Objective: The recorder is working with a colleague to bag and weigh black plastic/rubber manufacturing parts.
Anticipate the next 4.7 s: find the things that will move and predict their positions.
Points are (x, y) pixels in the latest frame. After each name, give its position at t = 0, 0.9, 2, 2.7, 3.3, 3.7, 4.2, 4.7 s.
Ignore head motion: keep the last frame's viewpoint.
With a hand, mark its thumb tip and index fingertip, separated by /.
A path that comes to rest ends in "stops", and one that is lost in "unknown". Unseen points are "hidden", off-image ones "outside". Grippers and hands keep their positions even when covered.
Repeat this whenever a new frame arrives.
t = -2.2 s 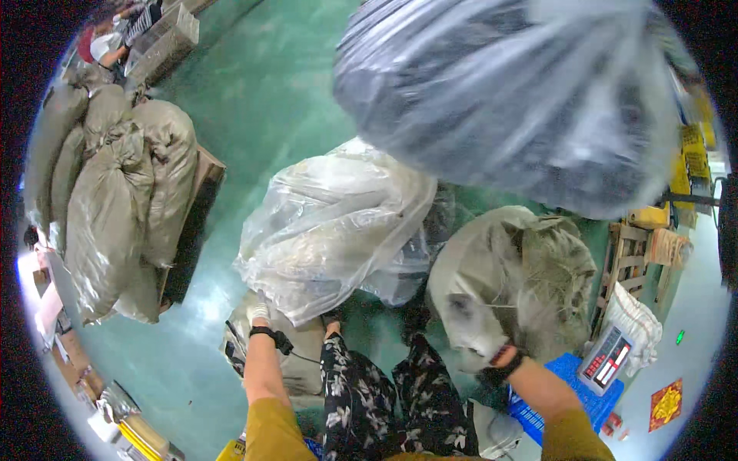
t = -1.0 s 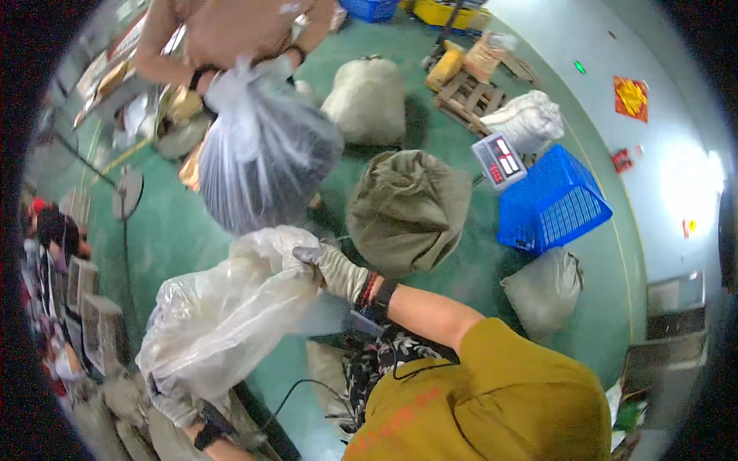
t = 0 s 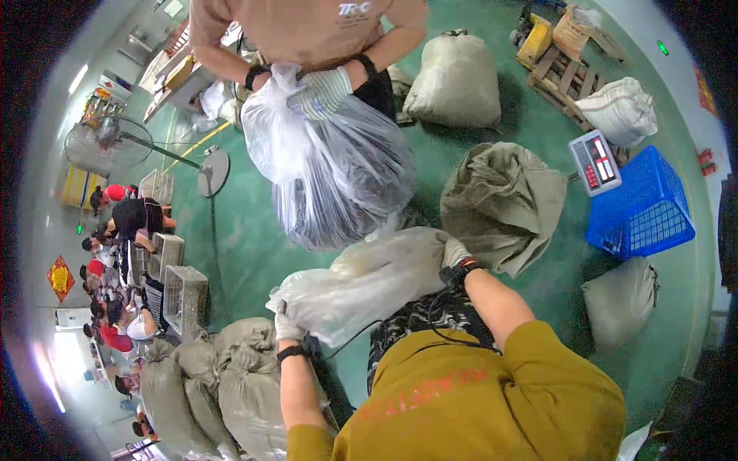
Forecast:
large translucent white plastic bag: (360, 282) (296, 297) (319, 324) (348, 323) (367, 316) (361, 311) stops
left hand: (280, 303)/(294, 296) (199, 263)/(204, 255) (240, 366)/(247, 352) (261, 372)/(269, 355) (283, 358)/(291, 351) (273, 348)/(284, 337) (271, 341)/(283, 332) (270, 342)/(282, 331)
right hand: (431, 244)/(428, 242) (387, 213)/(378, 211) (421, 251)/(414, 244) (420, 291)/(411, 289) (436, 276)/(426, 272) (431, 266)/(424, 265) stops

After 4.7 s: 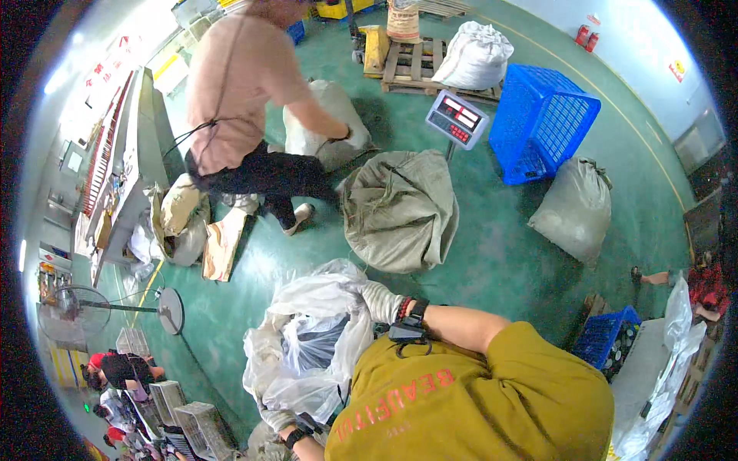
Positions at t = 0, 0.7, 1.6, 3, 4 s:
right hand: (341, 283)/(342, 285) (344, 284)/(345, 288) (344, 284)/(348, 288) (348, 283)/(349, 286) (367, 253)/(369, 256)

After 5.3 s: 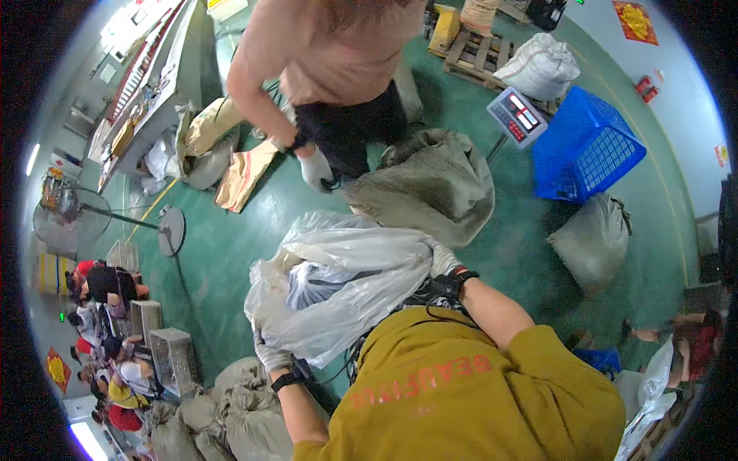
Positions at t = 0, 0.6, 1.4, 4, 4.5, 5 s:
large translucent white plastic bag: (334, 290) (336, 286) (336, 285) (341, 269) (336, 271) (327, 283)
right hand: (422, 243)/(416, 240) (426, 237)/(419, 240) (415, 237)/(412, 244) (409, 249)/(405, 251) (415, 254)/(418, 253) (401, 273)/(397, 263)

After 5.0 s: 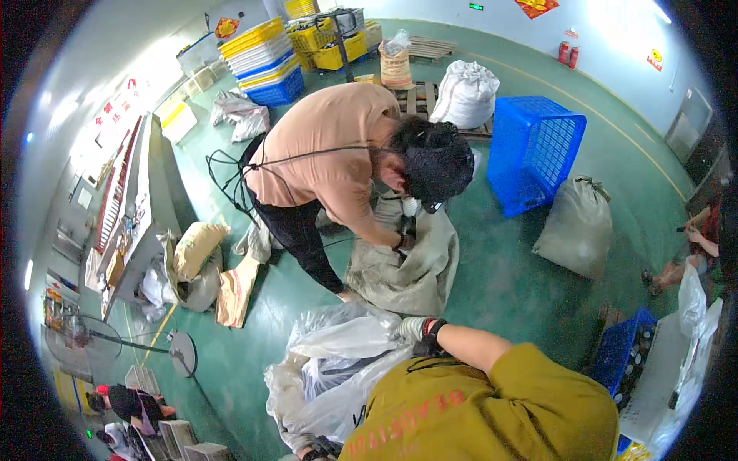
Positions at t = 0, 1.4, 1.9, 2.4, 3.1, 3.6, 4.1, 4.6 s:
large translucent white plastic bag: (329, 371) (313, 368) (329, 359) (319, 371) (316, 371) (318, 374) (320, 369) (325, 365)
right hand: (391, 344)/(387, 336) (372, 302)/(369, 302) (385, 290)/(378, 293) (364, 326)/(359, 327) (352, 345)/(350, 350) (376, 326)/(372, 323) (375, 325)/(373, 325) (388, 316)/(381, 319)

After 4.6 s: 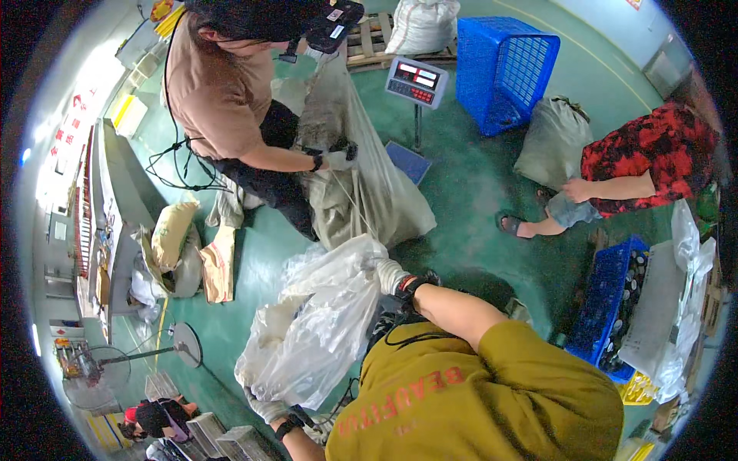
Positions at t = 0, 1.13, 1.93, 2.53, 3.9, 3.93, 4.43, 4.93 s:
right hand: (368, 257)/(361, 261) (369, 268)/(366, 273) (381, 250)/(378, 257) (374, 265)/(376, 259) (381, 250)/(380, 255) (382, 249)/(381, 254) (452, 234)/(451, 226) (404, 275)/(409, 271)

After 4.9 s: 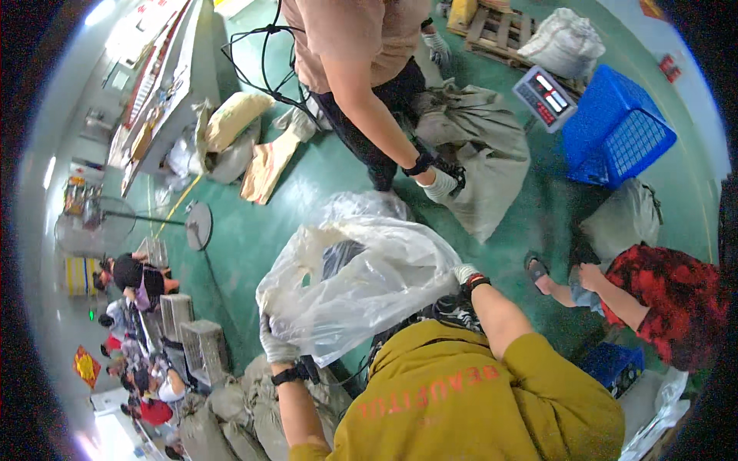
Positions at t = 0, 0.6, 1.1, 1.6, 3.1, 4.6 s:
large translucent white plastic bag: (352, 286) (357, 275) (358, 275) (361, 268) (397, 252) (376, 269)
left hand: (263, 313)/(279, 303) (265, 321)/(278, 308) (270, 329)/(284, 316) (270, 328)/(283, 315) (270, 325)/(286, 315) (276, 320)/(292, 308)
right hand: (447, 269)/(452, 267) (453, 223)/(450, 216) (462, 188)/(452, 191) (466, 186)/(457, 186) (461, 197)/(454, 200) (466, 210)/(457, 208)

